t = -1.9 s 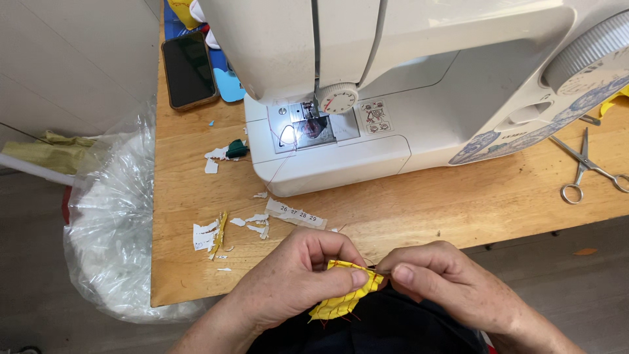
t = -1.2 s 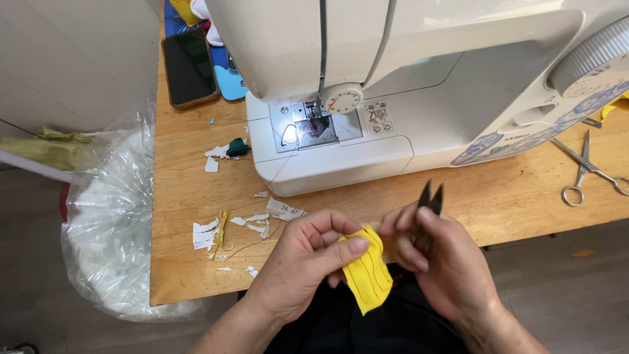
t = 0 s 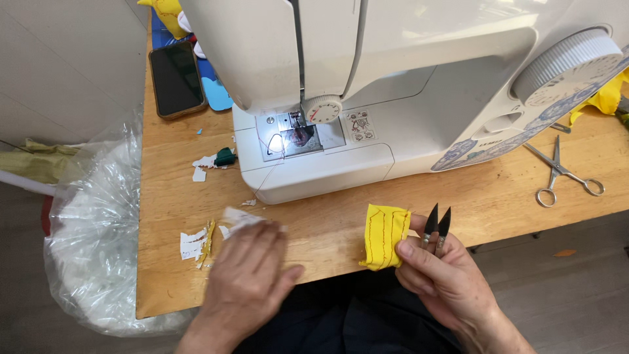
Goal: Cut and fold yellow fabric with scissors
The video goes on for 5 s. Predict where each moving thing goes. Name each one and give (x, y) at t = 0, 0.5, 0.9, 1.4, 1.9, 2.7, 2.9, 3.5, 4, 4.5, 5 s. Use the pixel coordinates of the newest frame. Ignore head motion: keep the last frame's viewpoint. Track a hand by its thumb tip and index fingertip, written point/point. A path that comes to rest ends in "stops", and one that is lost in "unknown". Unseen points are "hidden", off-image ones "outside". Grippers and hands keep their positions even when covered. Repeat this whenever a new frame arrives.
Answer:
stitched yellow fabric piece: (385, 237) (371, 235) (374, 248) (373, 254) (371, 256) (372, 258) (370, 262) (361, 255) (368, 257) (368, 243) (390, 209)
thread snips with black blades: (435, 232) (424, 237) (406, 236) (416, 232) (414, 237) (419, 237) (440, 239) (419, 229) (395, 234) (423, 194) (444, 192)
left hand: (305, 267)/(286, 237) (366, 232)/(363, 226) (368, 240)/(371, 232) (367, 242)/(369, 233) (364, 241)/(365, 237) (368, 241)/(369, 235) (375, 251)/(374, 224) (370, 243)/(353, 212) (379, 246)/(363, 213) (379, 235)/(365, 210) (390, 219)/(380, 190)
right hand: (402, 248)/(398, 222) (405, 249)/(398, 212) (404, 243)/(399, 215) (415, 238)/(401, 217) (417, 245)/(399, 224) (419, 240)/(404, 227) (426, 253)/(417, 217) (431, 237)/(402, 211) (398, 239)/(393, 226) (425, 199)/(429, 186) (424, 200)/(425, 196)

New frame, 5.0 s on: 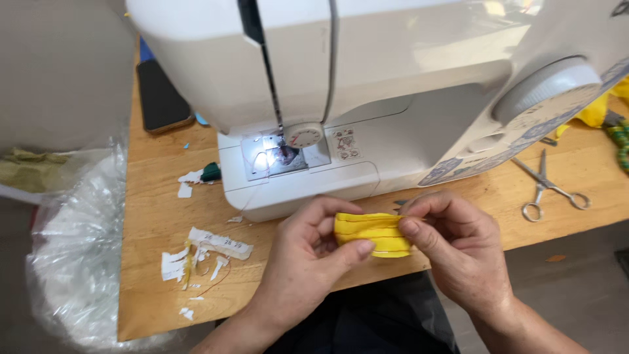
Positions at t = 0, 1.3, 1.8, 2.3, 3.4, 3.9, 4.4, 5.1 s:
stitched yellow fabric piece: (372, 234) (349, 218) (348, 215) (342, 236) (324, 235) stops
large green-handled shears: (618, 138) hidden (599, 293) (421, 304) (395, 283) (396, 287) (393, 284) (393, 282)
left hand: (372, 246)/(362, 215) (336, 211)/(345, 196) (347, 240)/(344, 193) (346, 264)/(340, 211) (336, 264)/(285, 172) (336, 264)/(284, 175) stops

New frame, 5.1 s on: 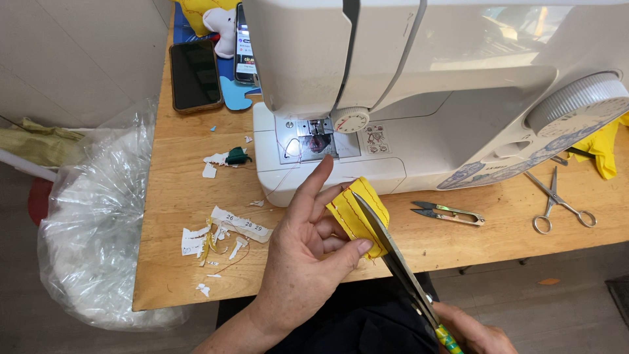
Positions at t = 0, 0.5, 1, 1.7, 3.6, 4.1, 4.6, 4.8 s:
stitched yellow fabric piece: (358, 216) (354, 216) (353, 218) (351, 221) (330, 238) (345, 248) (358, 241) (377, 224)
large green-handled shears: (408, 278) (405, 277) (406, 278) (403, 277) hidden (605, 153) stops
small yellow fabric offcut: hidden hidden (363, 192) (357, 188) (287, 215) stops
left hand: (369, 246)/(328, 160) (368, 246)/(331, 162) (367, 246)/(333, 163) (364, 247)/(332, 166) (328, 247)/(314, 215) (341, 258)/(332, 201) (350, 253)/(338, 196) (367, 247)/(368, 212)

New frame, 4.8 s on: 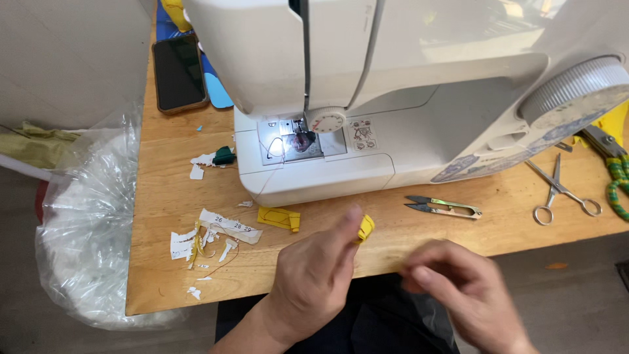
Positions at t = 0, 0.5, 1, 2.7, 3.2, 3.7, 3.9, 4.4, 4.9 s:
stitched yellow fabric piece: (365, 228) (369, 234) (357, 233) (366, 240) (366, 250) (363, 257) (363, 259) (337, 262) (336, 250)
thin metal tweezers: hidden hidden hidden hidden (403, 255) (387, 258) (386, 256) (383, 260) hidden
left hand: (356, 251)/(353, 217) (344, 257)/(359, 227) (349, 234)/(352, 238) (362, 238)/(364, 232) (362, 247)/(372, 241) (360, 252)/(368, 250) (361, 255)/(369, 252) (367, 262)/(365, 257) (370, 257)/(361, 253)
right hand: (423, 273)/(415, 266) (374, 253)/(382, 237) (461, 235)/(447, 227) unknown

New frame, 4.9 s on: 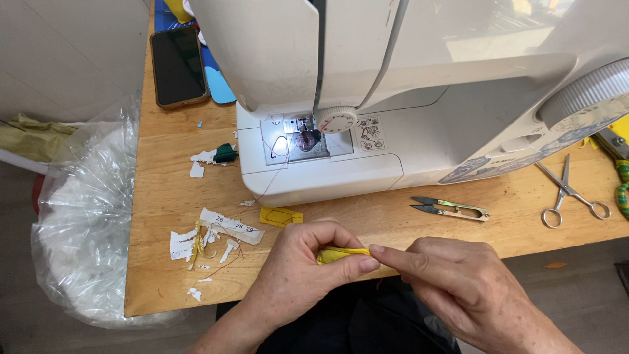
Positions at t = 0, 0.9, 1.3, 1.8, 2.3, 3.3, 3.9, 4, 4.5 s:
stitched yellow fabric piece: (341, 255) (339, 244) (319, 248) (325, 255) (371, 234) (347, 246) (345, 236) stops
left hand: (377, 262)/(367, 257) (366, 247)/(360, 249) (349, 241)/(347, 232) (346, 249)/(346, 241) (333, 240)/(334, 238) (329, 231)/(333, 224) (325, 230)/(326, 227) (323, 234)/(321, 209) (329, 227)/(329, 224)
right hand: (407, 275)/(374, 249) (375, 267)/(377, 261) (347, 247)/(341, 240) (358, 244)/(350, 233) (351, 240)/(345, 226) (350, 235)/(345, 228) (347, 228)/(340, 217) (345, 228)/(337, 216) (346, 237)/(343, 218)

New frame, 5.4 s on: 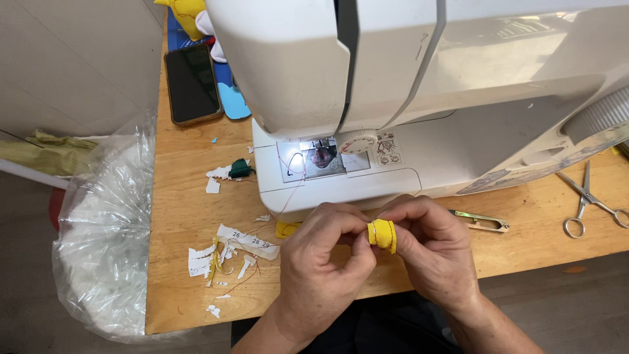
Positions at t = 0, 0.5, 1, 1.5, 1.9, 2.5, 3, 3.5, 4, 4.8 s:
stitched yellow fabric piece: (382, 235) (381, 233) (364, 226) (374, 232) (368, 228) (340, 232) (350, 241) (337, 236) (335, 229) (326, 227)
thin metal tweezers: hidden hidden hidden hidden hidden hidden hidden (378, 259) (378, 252) (451, 267)
left hand: (362, 233)/(365, 235) (363, 233)/(363, 233) (366, 234)/(365, 228) (371, 250)/(366, 220) (365, 236)/(362, 232) (369, 251)/(370, 257) (382, 266)/(375, 270) (316, 229)/(323, 228) (325, 231)/(317, 215) (330, 227)/(323, 219)
right hand: (387, 232)/(386, 222) (381, 234)/(380, 232) (375, 238)/(377, 228) (374, 240)/(369, 234) (363, 243)/(360, 238) (373, 260)/(379, 248) (382, 269)/(370, 238) (386, 267)/(369, 253) (389, 264)/(379, 263) (425, 271)/(441, 270)

